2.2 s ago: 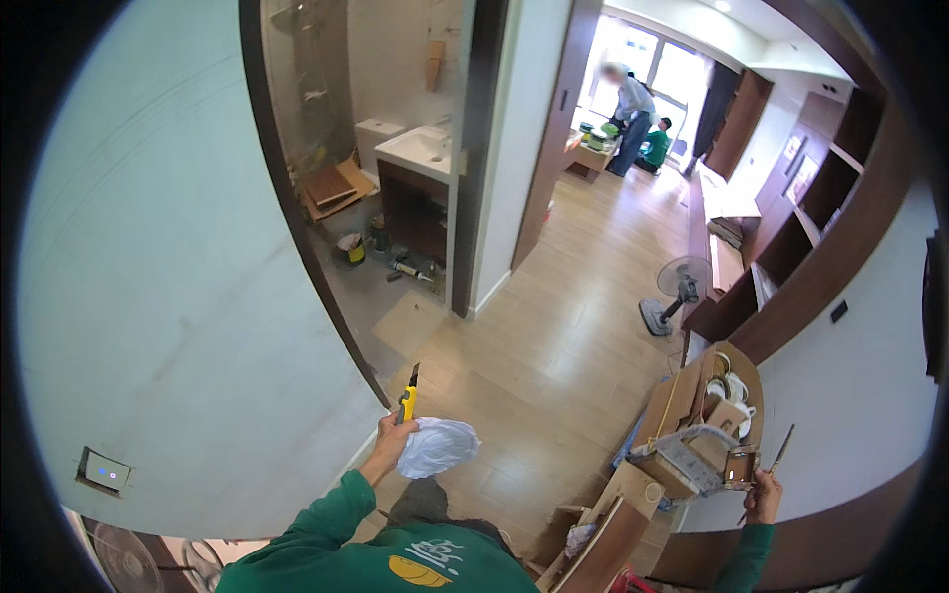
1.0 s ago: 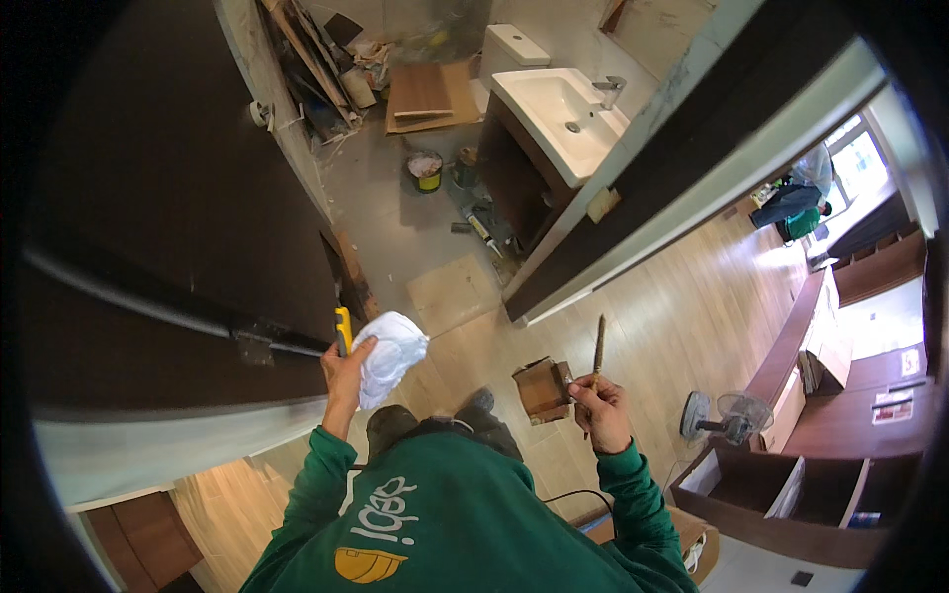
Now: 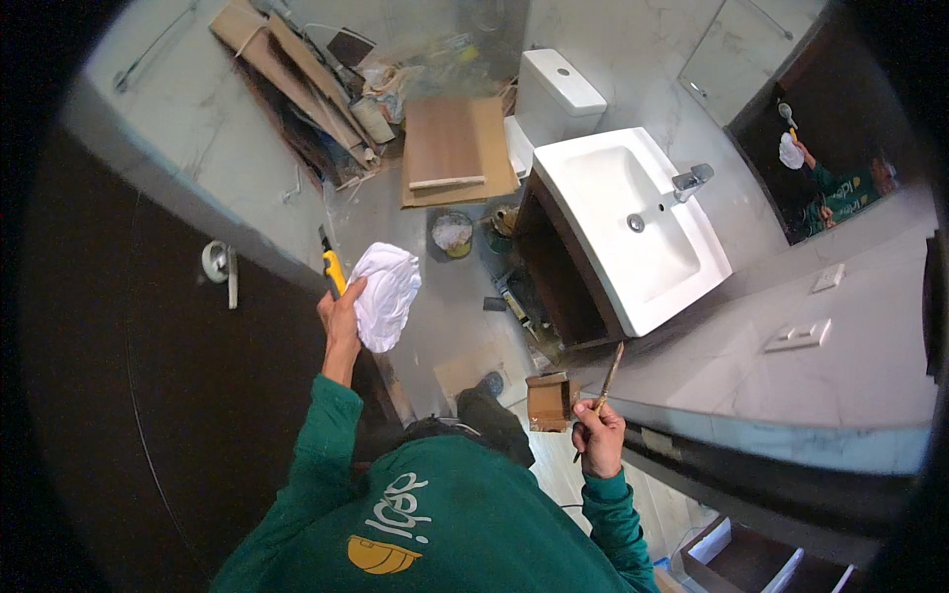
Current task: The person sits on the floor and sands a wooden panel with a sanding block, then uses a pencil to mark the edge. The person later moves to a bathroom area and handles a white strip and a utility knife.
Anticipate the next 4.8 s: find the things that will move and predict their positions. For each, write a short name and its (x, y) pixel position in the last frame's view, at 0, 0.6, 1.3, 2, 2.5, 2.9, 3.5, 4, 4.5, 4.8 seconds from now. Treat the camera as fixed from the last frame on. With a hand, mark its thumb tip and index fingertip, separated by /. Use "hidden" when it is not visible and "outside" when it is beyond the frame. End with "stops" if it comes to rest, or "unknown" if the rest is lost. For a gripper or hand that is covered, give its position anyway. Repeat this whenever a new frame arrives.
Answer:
yellow utility knife: (332, 267) (419, 228) (467, 240) (449, 256) (415, 239) (416, 241) (429, 236) (478, 243) (490, 252) (479, 247)
white cloth: (385, 294) (432, 252) (463, 250) (449, 272) (430, 264) (434, 267) (444, 262) (496, 283) (497, 310) (468, 295)
thin wooden brush: (603, 393) (567, 302) (521, 295) (580, 302) (582, 304) (570, 279) (566, 289) stops
small cardboard tray: (550, 402) (527, 252) (497, 255) (561, 274) stops
left hand: (362, 280)/(359, 277) (425, 244)/(420, 241) (457, 245)/(457, 244) (441, 265)/(443, 258) (418, 258)/(416, 251) (421, 260)/(418, 254) (435, 255)/(434, 248) (475, 255)/(476, 252) (485, 256)/(492, 256) (473, 254)/(483, 249)
right hand: (579, 405)/(578, 409) (547, 311)/(547, 315) (515, 296)/(514, 298) (577, 300)/(575, 298) (572, 308)/(577, 313) (564, 294)/(573, 296) (531, 296)/(541, 294) (502, 289)/(503, 285) (518, 293)/(503, 298) (473, 267)/(474, 264)

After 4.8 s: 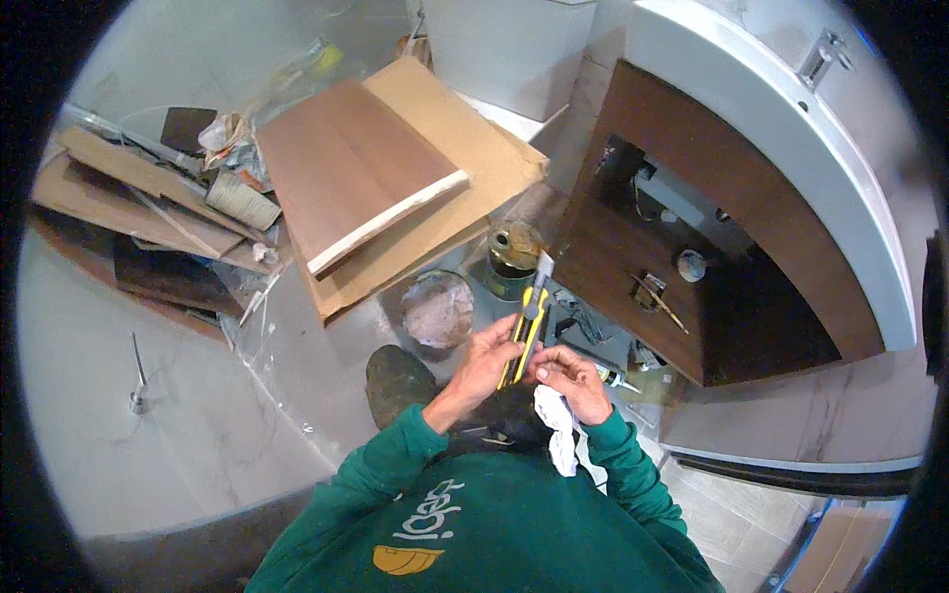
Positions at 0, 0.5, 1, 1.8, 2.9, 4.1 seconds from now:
yellow utility knife: (528, 320) (534, 317) (596, 335) (614, 330) (609, 332) (708, 315)
white cloth: (562, 431) (535, 427) (586, 439) (571, 410) (568, 367) (694, 302)
left hand: (525, 343)/(535, 320) (503, 339)/(507, 319) (450, 167)/(446, 157) (567, 382)/(572, 366) (571, 405)/(563, 371) (469, 402)/(468, 395)
right hand: (540, 370)/(534, 360) (532, 362)/(521, 343) (602, 345)/(574, 350) (598, 342)/(584, 338) (609, 328)/(602, 322) (711, 293)/(713, 293)

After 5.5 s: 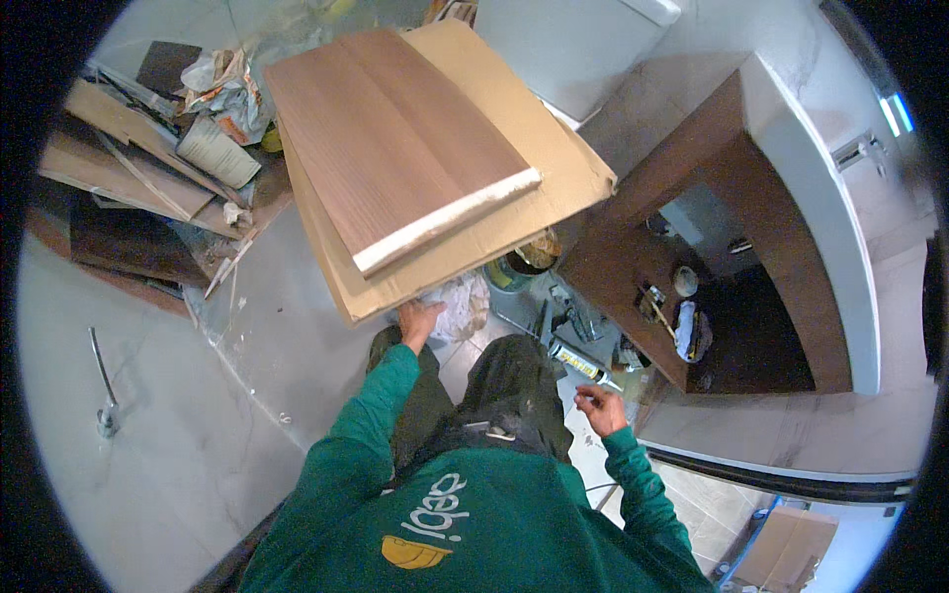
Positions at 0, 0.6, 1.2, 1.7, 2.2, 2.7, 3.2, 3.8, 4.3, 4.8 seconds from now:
white masking tape strip: (448, 218) (448, 218) (448, 218) (448, 218) (449, 213) (463, 216) (462, 254) (412, 292) (308, 316) (248, 336)
left hand: (446, 304)/(415, 292) (446, 345)/(432, 336) (326, 256)/(340, 251) (318, 222)/(336, 227) (318, 215)/(333, 219) (328, 212)/(332, 223) (326, 214)/(324, 233) (385, 297)/(392, 314) (296, 353)/(301, 342) (195, 399)/(199, 391)
right hand: (576, 399)/(578, 389) (548, 313)/(544, 303) (557, 184)/(550, 175) (529, 164)/(521, 158) (528, 169)/(518, 162) (541, 154)/(538, 156) (425, 297)/(416, 281) (395, 405)/(369, 397) (457, 229)/(459, 193) (454, 227)/(459, 183)

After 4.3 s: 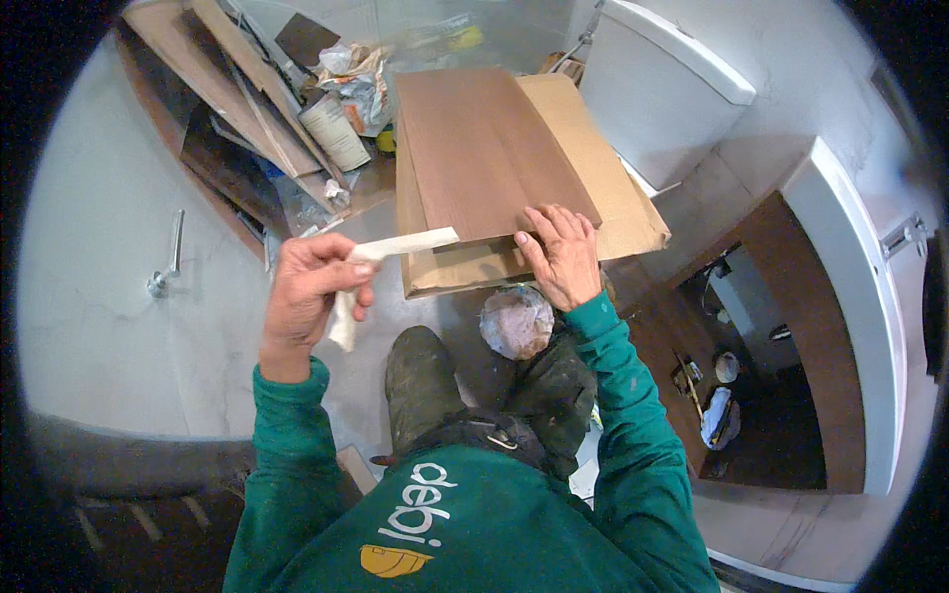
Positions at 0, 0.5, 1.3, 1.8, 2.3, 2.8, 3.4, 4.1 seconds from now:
white masking tape strip: (383, 249) (319, 272) (316, 360) (490, 383) (503, 397) (511, 385) hidden hidden
left hand: (362, 267)/(369, 263) (254, 292)/(260, 289) (314, 353)/(308, 350) (470, 389)/(489, 345) (505, 394)/(519, 377) (508, 369)/(519, 365) (481, 323)/(489, 325) (522, 301)/(511, 295)
right hand: (521, 238)/(531, 212) (520, 239)/(534, 207) (545, 256)/(552, 238) (522, 390)/(518, 380) (540, 425)/(533, 415) (523, 394)/(530, 376) (593, 429)/(600, 422) (587, 490)/(591, 496)

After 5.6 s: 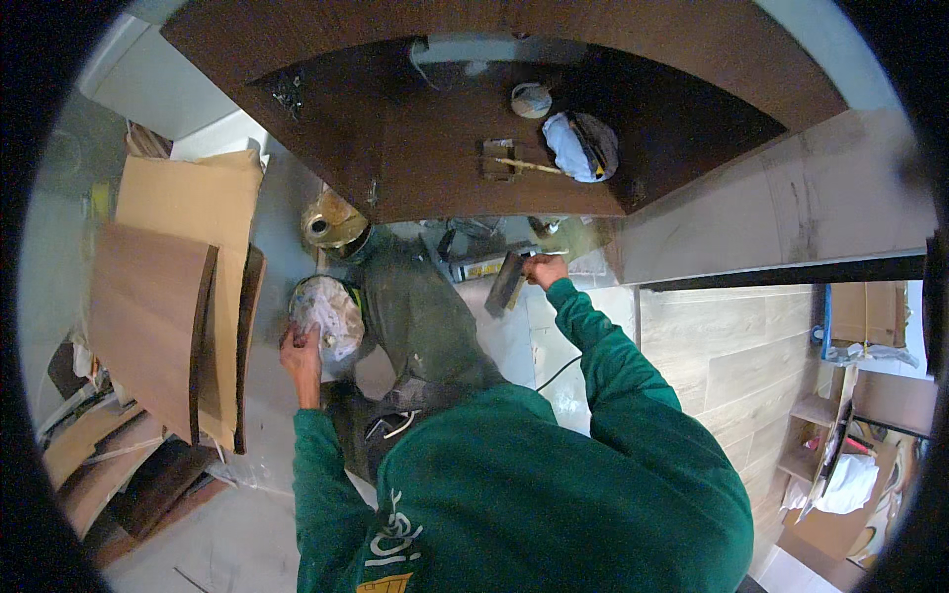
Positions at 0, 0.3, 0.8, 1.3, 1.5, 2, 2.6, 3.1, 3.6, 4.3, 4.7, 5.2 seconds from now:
brown wooden panel: (148, 320) (148, 320) (148, 320) (148, 320) (148, 320) (140, 323) (150, 306) (152, 304) (142, 316) (135, 352) (142, 342) (132, 357)
dark sanding block: (506, 283) (447, 282) (364, 323) (342, 302) (329, 295) (345, 288) (413, 281) (472, 267) (491, 278) (462, 286) (470, 287) (459, 284)
left hand: (315, 326)/(296, 322) (401, 323)/(369, 292) (376, 362)/(314, 314) (240, 373)/(191, 348) (238, 421)/(190, 406) (189, 364)/(158, 333) (183, 288)/(161, 264) (171, 293)/(152, 263) (214, 278)/(192, 237) (239, 345)/(204, 294) (231, 319)/(199, 281) (259, 418)/(222, 402)
right hand: (524, 265)/(524, 270) (474, 267)/(471, 262) (362, 319)/(351, 299) (336, 309)/(317, 302) (326, 303)/(315, 308) (344, 309)/(330, 299) (408, 283)/(394, 269) (464, 261)/(451, 248) (483, 269)/(472, 257) (453, 281)/(441, 279) (460, 285)/(450, 275) (449, 283)/(440, 270)

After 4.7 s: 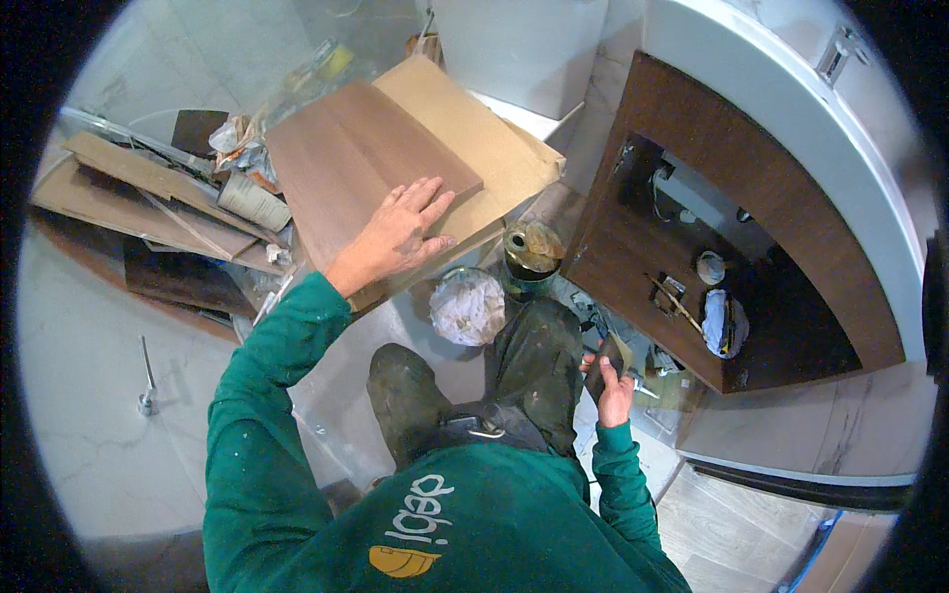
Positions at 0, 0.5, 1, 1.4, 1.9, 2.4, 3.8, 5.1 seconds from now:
dark sanding block: (608, 365) (600, 357) (577, 335) (566, 326) (543, 324) (556, 328) (513, 323) (466, 299)
left hand: (443, 239)/(446, 191) (411, 319)/(397, 280) (319, 249)/(303, 243) (340, 257)/(323, 238) (387, 278)/(368, 243) (386, 286)/(373, 254) (378, 286)/(365, 259) (425, 367)/(418, 357)
right hand: (605, 358)/(599, 347) (596, 351)/(592, 339) (567, 332)/(566, 317) (549, 337)/(549, 321) (525, 340)/(531, 319) (539, 341)/(544, 320) (500, 338)/(504, 319) (616, 425)/(625, 426)

